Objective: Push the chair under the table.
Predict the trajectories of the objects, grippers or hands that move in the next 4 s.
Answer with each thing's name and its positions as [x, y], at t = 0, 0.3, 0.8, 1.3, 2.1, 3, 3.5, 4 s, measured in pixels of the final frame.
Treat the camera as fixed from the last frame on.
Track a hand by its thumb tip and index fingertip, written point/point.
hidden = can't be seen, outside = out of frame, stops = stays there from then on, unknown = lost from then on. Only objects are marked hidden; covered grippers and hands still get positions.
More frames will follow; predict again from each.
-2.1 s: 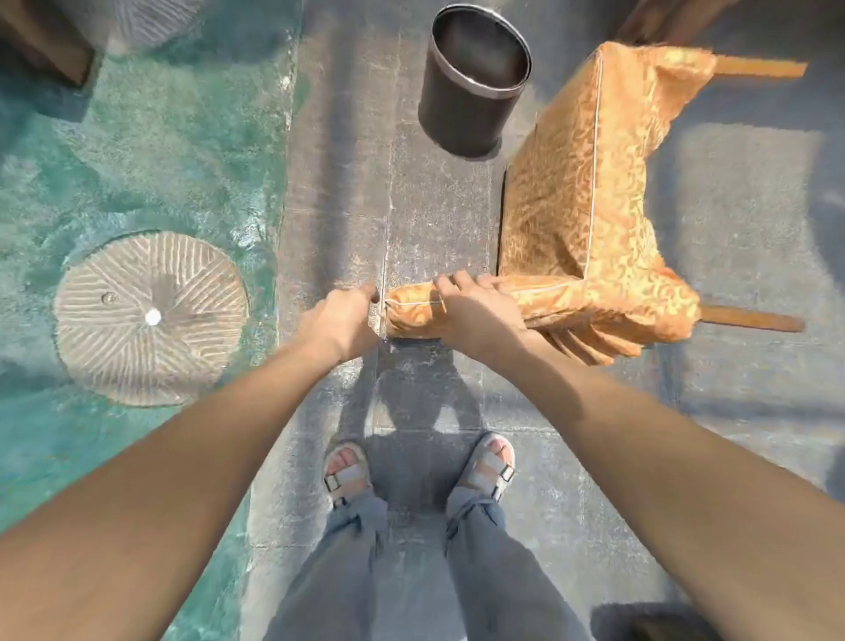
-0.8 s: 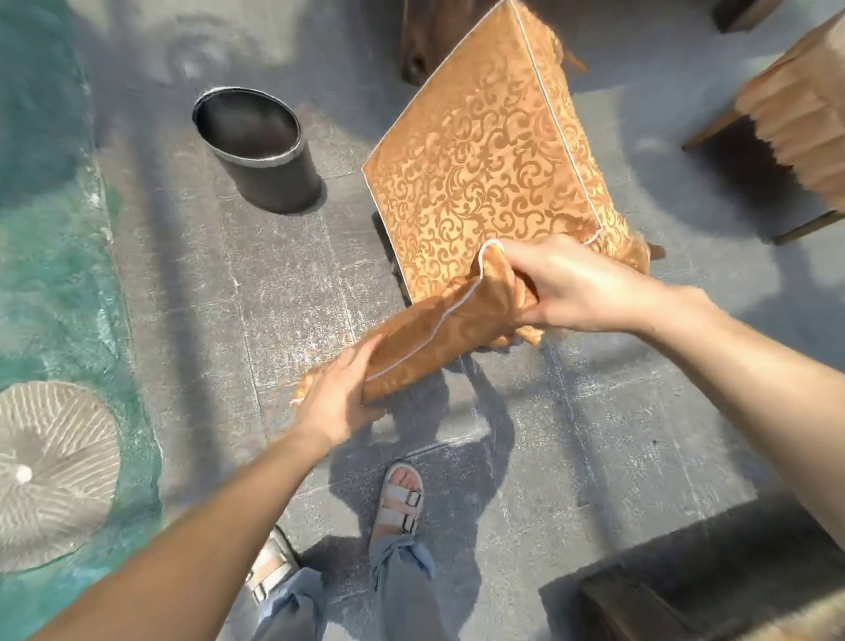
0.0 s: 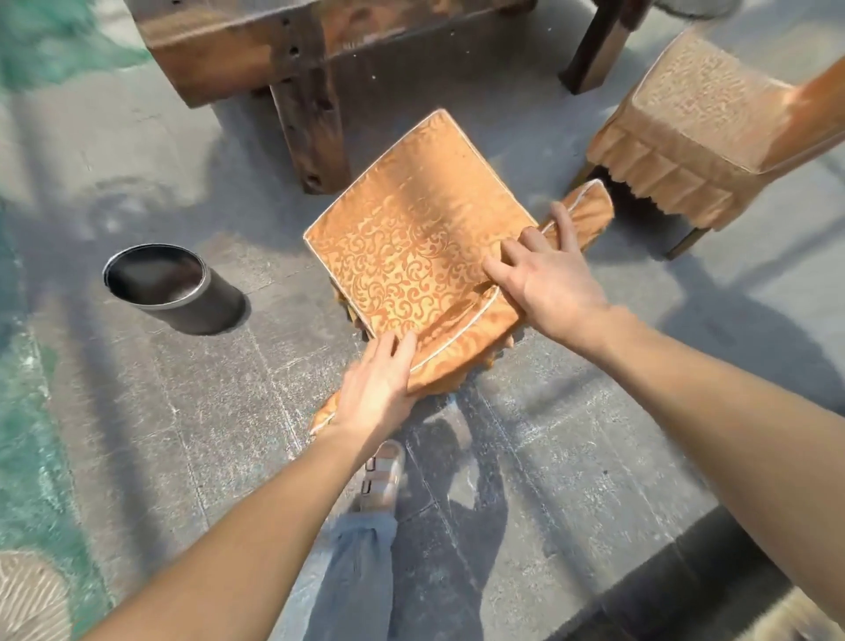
chair with orange patterned cover: [429, 264] [456, 253] [488, 237] [484, 231] [452, 136] [421, 98] [413, 93] [407, 93]
left hand: [418, 393]/[410, 349] [446, 354]/[449, 319] [566, 262]/[567, 240] [570, 249]/[569, 217] [484, 86]/[492, 66] outside outside [528, 16]/outside
right hand: [523, 285]/[504, 269] [587, 254]/[566, 235] [658, 203]/[638, 191] [673, 183]/[642, 169] [592, 51]/[568, 37] outside outside [615, 1]/outside

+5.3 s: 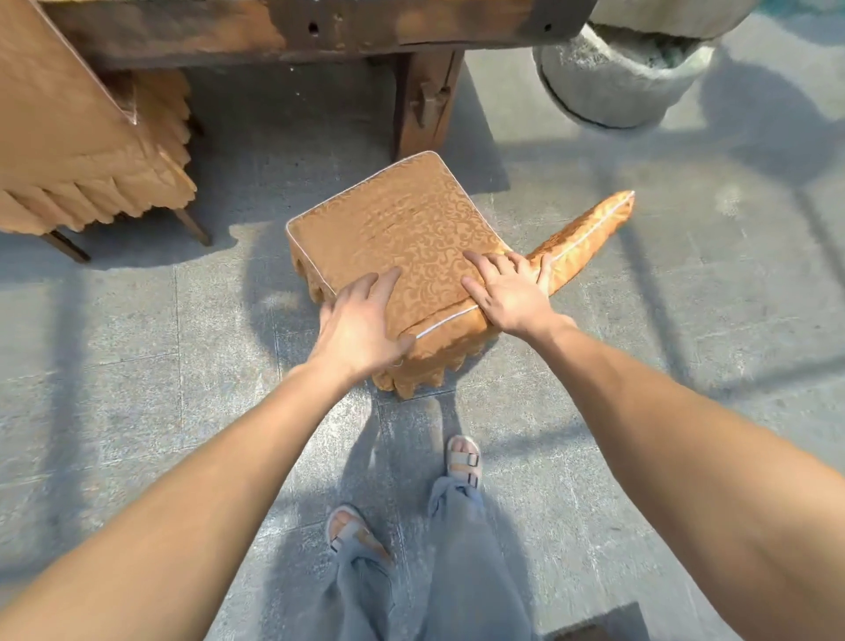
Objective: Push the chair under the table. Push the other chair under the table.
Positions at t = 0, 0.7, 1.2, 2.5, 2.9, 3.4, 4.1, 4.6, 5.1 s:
chair with orange patterned cover: [422, 271] [426, 272] [423, 276] [334, 179] [319, 167] [303, 149] [284, 123] [268, 120] [234, 121]
left hand: [413, 340]/[395, 265] [485, 335]/[465, 295] [476, 340]/[456, 307] [274, 172]/[272, 139] [235, 131]/[233, 102] [199, 66]/[198, 37] [165, 14]/outside [228, 2]/outside outside
right hand: [467, 274]/[468, 254] [556, 294]/[526, 255] [599, 240]/[568, 227] [422, 136]/[413, 106] [381, 117]/[381, 79] [361, 59]/[347, 28] [337, 13]/outside [351, 5]/outside outside

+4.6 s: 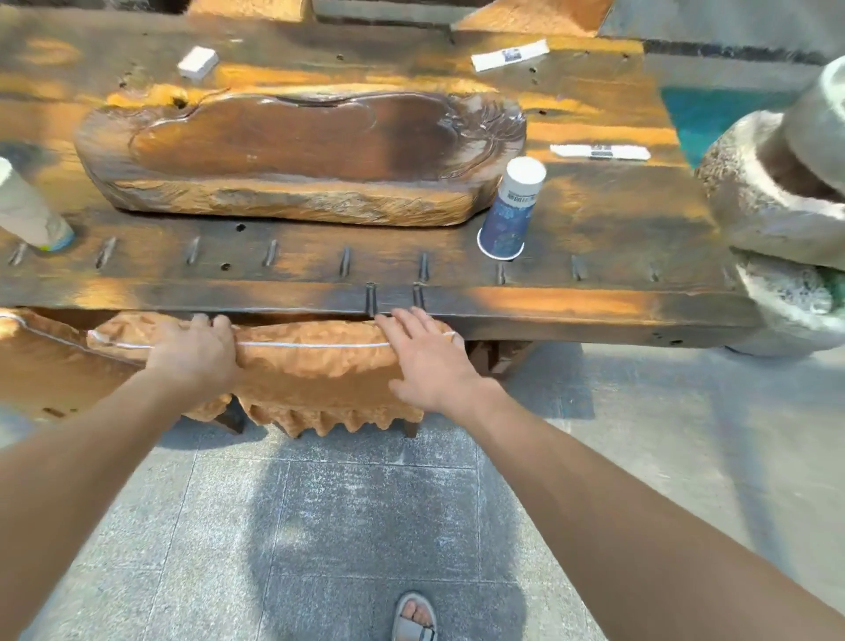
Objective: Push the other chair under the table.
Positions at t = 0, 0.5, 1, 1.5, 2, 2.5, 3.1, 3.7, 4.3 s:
chair with orange patterned cover: [310, 370] [271, 375] [271, 375] hidden hidden hidden hidden hidden hidden
left hand: [247, 366]/[217, 332] [521, 314]/[507, 260] [631, 259]/[598, 208] [753, 169]/[712, 129] [844, 17]/outside outside outside outside outside
right hand: [398, 381]/[383, 315] [630, 327]/[621, 259] [763, 216]/[746, 170] outside/[824, 77] outside outside outside outside outside

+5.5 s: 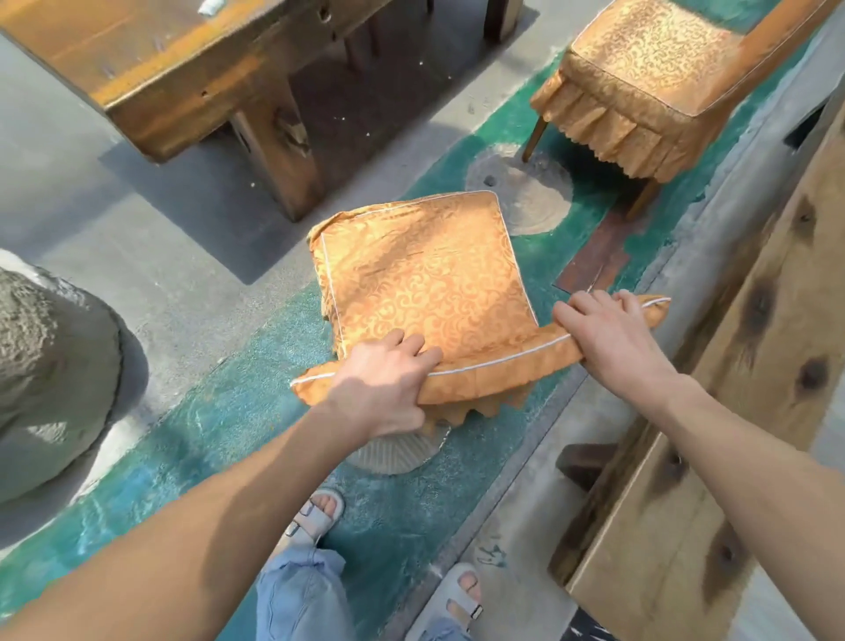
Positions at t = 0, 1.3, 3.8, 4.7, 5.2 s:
chair with orange patterned cover: [436, 304] [425, 108] outside outside outside
chair with orange patterned cover: [667, 79] [667, 79] [667, 79] [667, 79] [685, 70]
left hand: [405, 406]/[420, 371] [408, 101]/[404, 83] outside outside outside
right hand: [597, 348]/[566, 327] [535, 58]/[512, 51] outside outside outside

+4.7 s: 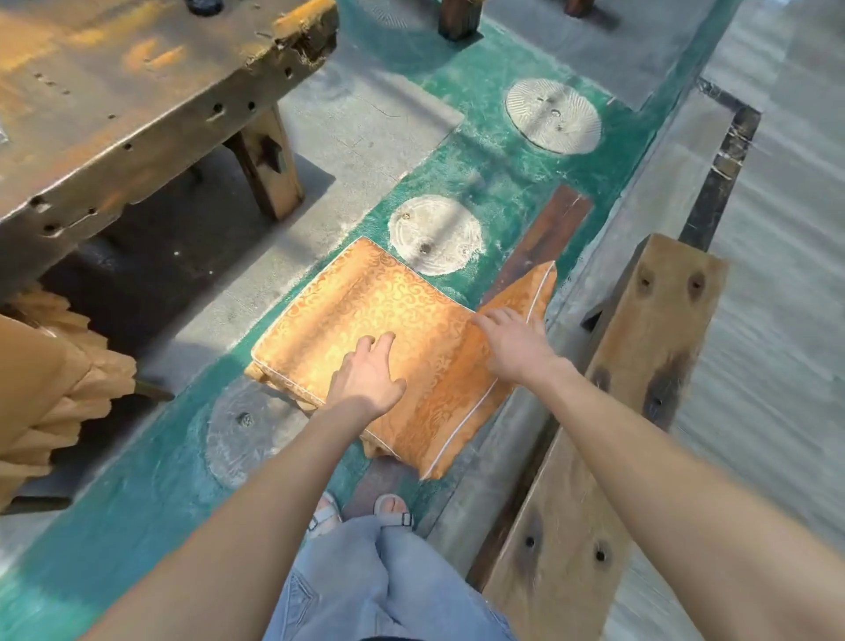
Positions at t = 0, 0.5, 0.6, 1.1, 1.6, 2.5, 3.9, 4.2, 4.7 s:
chair with orange patterned cover: [403, 350] [405, 357] [407, 361] [410, 356] [380, 340] [255, 266] [185, 211] [186, 210] [171, 224]
left hand: [402, 380]/[390, 336] [468, 369]/[443, 331] [481, 359]/[450, 329] [489, 433]/[472, 383] [441, 418]/[430, 385] [251, 308]/[244, 285] [95, 194]/[95, 178] [104, 180]/[98, 174] [102, 189]/[85, 174]
right hand: [496, 354]/[475, 316] [537, 324]/[495, 308] [538, 321]/[502, 312] [560, 312]/[527, 314] [499, 281]/[472, 290] [336, 201]/[305, 200] [207, 122]/[174, 116] [203, 114]/[169, 114] [200, 126]/[161, 129]

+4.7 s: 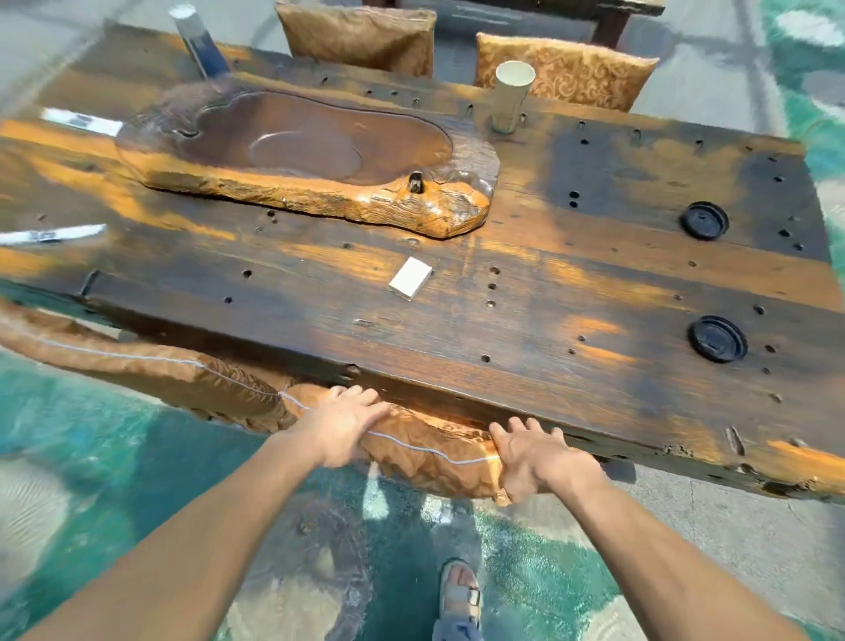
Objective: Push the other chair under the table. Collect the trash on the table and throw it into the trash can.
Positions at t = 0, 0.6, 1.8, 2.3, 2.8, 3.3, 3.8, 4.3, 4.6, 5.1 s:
chair with orange patterned cover: [416, 447] [357, 413] [357, 413] [357, 413] hidden hidden hidden hidden hidden hidden
small white box: [411, 278] [411, 278] [271, 268] [18, 267] outside outside outside outside outside outside
long white paper wrapper with black print: [50, 235] [50, 235] [50, 235] [50, 235] [50, 235] [50, 235] [49, 235] [42, 238] outside outside
left hand: [369, 447]/[386, 410] [327, 412]/[341, 385] [162, 309]/[165, 291] [52, 260]/[58, 264] outside outside outside outside outside outside
right hand: [515, 496]/[495, 428] [367, 438]/[379, 421] [259, 279]/[270, 246] [12, 282]/[15, 276] outside outside [9, 219]/[20, 211] [5, 227]/outside outside outside

